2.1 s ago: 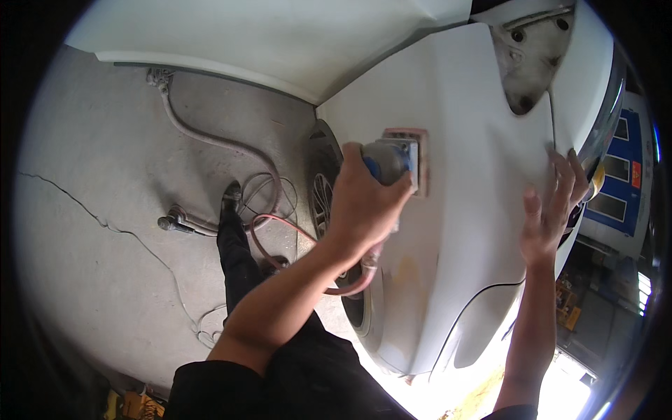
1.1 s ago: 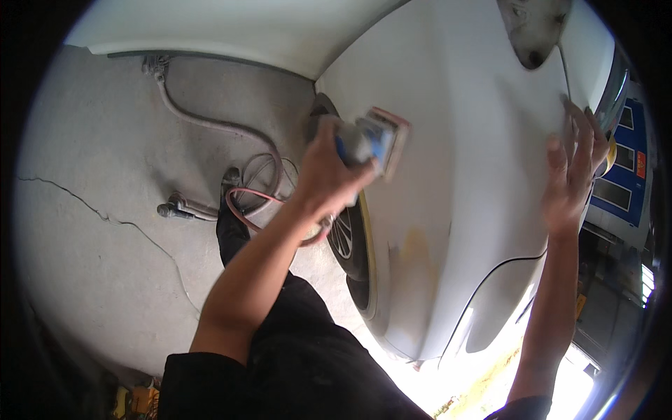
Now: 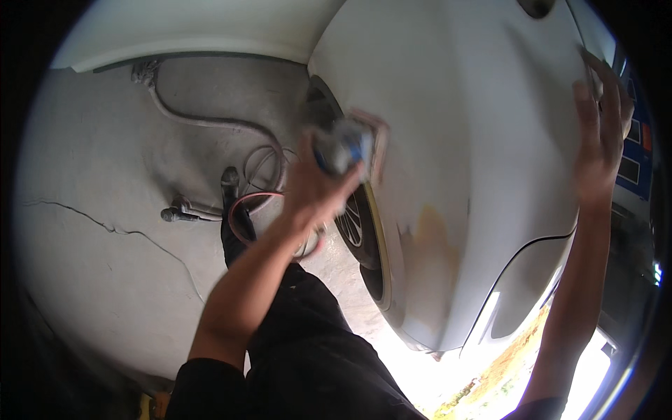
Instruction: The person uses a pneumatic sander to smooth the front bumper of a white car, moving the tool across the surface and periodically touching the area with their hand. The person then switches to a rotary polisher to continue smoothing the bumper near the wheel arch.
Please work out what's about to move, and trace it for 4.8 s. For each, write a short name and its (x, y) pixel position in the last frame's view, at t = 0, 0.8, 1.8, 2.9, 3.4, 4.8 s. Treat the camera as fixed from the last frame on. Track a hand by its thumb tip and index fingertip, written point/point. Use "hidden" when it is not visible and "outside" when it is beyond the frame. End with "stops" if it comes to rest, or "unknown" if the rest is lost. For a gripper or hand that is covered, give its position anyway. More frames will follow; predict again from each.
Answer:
blue and grey pneumatic sander with red hose: (350, 148) (356, 99) (274, 211) (322, 109) (385, 203) (385, 258)
left hand: (361, 167)/(322, 141) (363, 127)/(327, 79) (251, 245)/(264, 185) (272, 85)/(287, 78) (336, 149)/(346, 137) (402, 72)/(428, 66)
right hand: (562, 101)/(572, 58) (564, 105)/(582, 71) (204, 211)/(262, 250) (297, 97)/(320, 146) (375, 195)/(385, 236) (383, 247)/(388, 284)

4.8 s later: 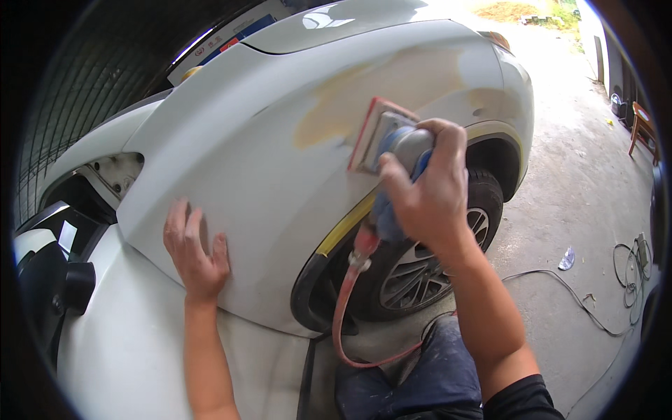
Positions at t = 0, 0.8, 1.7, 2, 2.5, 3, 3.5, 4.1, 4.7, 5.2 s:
blue and grey pneumatic sander with red hose: (397, 149) (402, 150) (354, 205) (352, 204) (363, 199) (392, 168) (403, 150) (480, 97) (438, 117) (451, 107)
left hand: (217, 229)/(197, 209) (173, 140)/(153, 119) (180, 121)/(162, 120) (181, 120)/(163, 118) unknown
right hand: (386, 160)/(426, 123) (389, 173)/(423, 133) (373, 255)/(362, 223) (373, 256)/(362, 219) (378, 243)/(373, 205) (398, 205)/(406, 161) (404, 171)/(419, 130) (482, 92)/(489, 80) (434, 136)/(455, 103) (443, 124)/(465, 94)

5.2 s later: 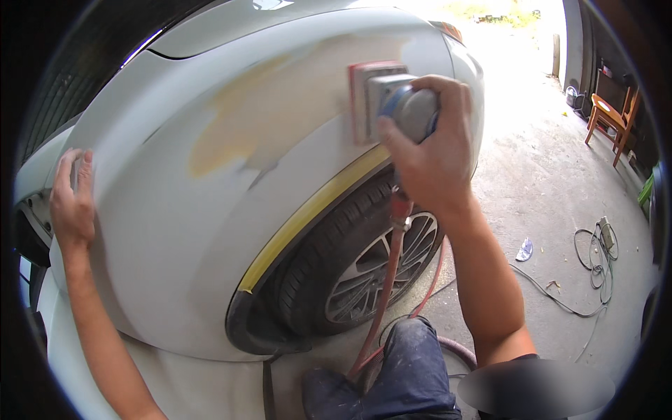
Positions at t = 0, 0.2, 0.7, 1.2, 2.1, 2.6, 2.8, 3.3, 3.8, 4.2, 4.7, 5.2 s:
blue and grey pneumatic sander with red hose: (394, 105) (380, 110) (383, 109) (381, 116) (354, 186) (354, 186) (353, 188) (399, 100) (390, 101) (422, 111) (455, 123) (422, 325)
left hand: (83, 156)/(74, 150) (84, 156)/(73, 149) (83, 157)/(74, 149) (81, 157)/(73, 150) (85, 156)/(76, 151) (85, 155)/(76, 150) (86, 154)/(77, 149) (82, 153)/(74, 145) (83, 155)/(74, 145) (83, 153)/(75, 145) (81, 154)/(72, 145) (316, 222)/(321, 151)
right hand: (382, 126)/(413, 88) (380, 126)/(412, 87) (378, 123)/(412, 84) (376, 132)/(412, 91) (368, 218)/(374, 167) (365, 219)/(371, 167) (366, 215)/(375, 164) (388, 116)/(424, 78) (378, 122)/(416, 80) unknown

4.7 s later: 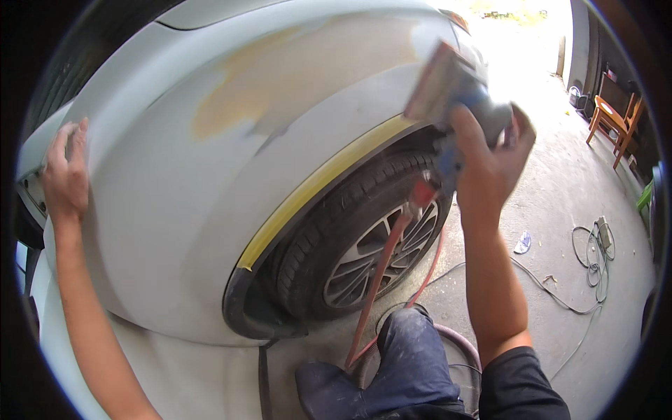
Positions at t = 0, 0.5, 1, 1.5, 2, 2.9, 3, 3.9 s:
blue and grey pneumatic sander with red hose: (460, 102) (420, 311) (432, 314) (447, 320) (455, 169) (423, 62) (408, 76) (397, 80)
left hand: (78, 131)/(69, 123) (317, 197)/(325, 123) (356, 174)/(367, 106) (320, 210)/(327, 141) (266, 271)/(246, 222) (228, 284)/(197, 261) stops
right hand: (459, 114)/(495, 105) (435, 301)/(421, 299) (447, 311)/(434, 309) (463, 316)/(445, 317) (461, 188)/(480, 159) (412, 77)/(453, 53) (406, 84)/(450, 57) (390, 92)/(442, 59)

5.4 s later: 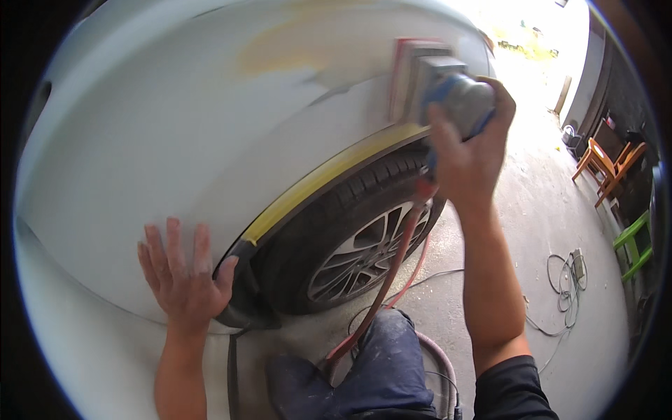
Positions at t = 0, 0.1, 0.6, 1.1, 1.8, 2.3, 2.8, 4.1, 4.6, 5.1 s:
blue and grey pneumatic sander with red hose: (441, 89) (450, 84) (335, 150) (345, 141) (259, 202) (231, 232) (184, 291) (171, 306) (243, 189) (137, 271)
left hand: (224, 255)/(195, 222) (223, 257)/(196, 223) (219, 292)/(197, 268) (246, 352)/(236, 341) (185, 313)/(157, 302) (324, 290)/(312, 256) (312, 304)/(291, 272) (301, 309)/(268, 283) (328, 272)/(290, 248) (229, 310)/(192, 287)
right hand: (421, 113)/(471, 80) (438, 105)/(483, 79) (322, 187)/(374, 128) (323, 176)/(383, 117) (264, 229)/(284, 181) (216, 278)/(187, 261) (200, 320)/(168, 314) (194, 333)/(152, 322) (215, 239)/(217, 178) (148, 321)/(110, 277)

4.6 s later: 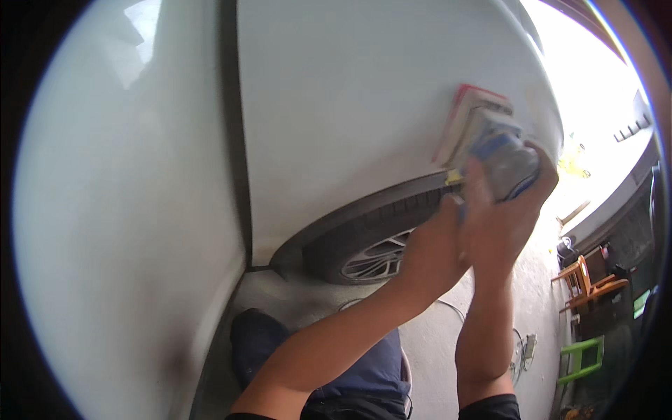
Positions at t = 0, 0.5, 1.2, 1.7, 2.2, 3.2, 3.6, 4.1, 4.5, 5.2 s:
blue and grey pneumatic sander with red hose: (491, 149) (361, 125) (358, 140) (493, 121) (514, 125) (489, 126) (544, 117) (550, 136) (556, 179) (465, 141)
left hand: (474, 233)/(459, 204) (427, 223)/(397, 184) (428, 232)/(398, 195) (498, 225)/(475, 175) (525, 207)/(507, 180) (508, 212)/(495, 179) (529, 188)/(525, 174) (321, 30)/outside (275, 9)/outside (404, 271)/(389, 225)
right hand: (469, 163)/(525, 142) (321, 187)/(389, 102) (315, 212)/(359, 121) (491, 136)/(531, 111) (516, 127)/(542, 111) (487, 149)/(520, 122) (537, 115)/(552, 107) (556, 134)/(563, 129) (564, 172)/(562, 172) (450, 167)/(509, 145)

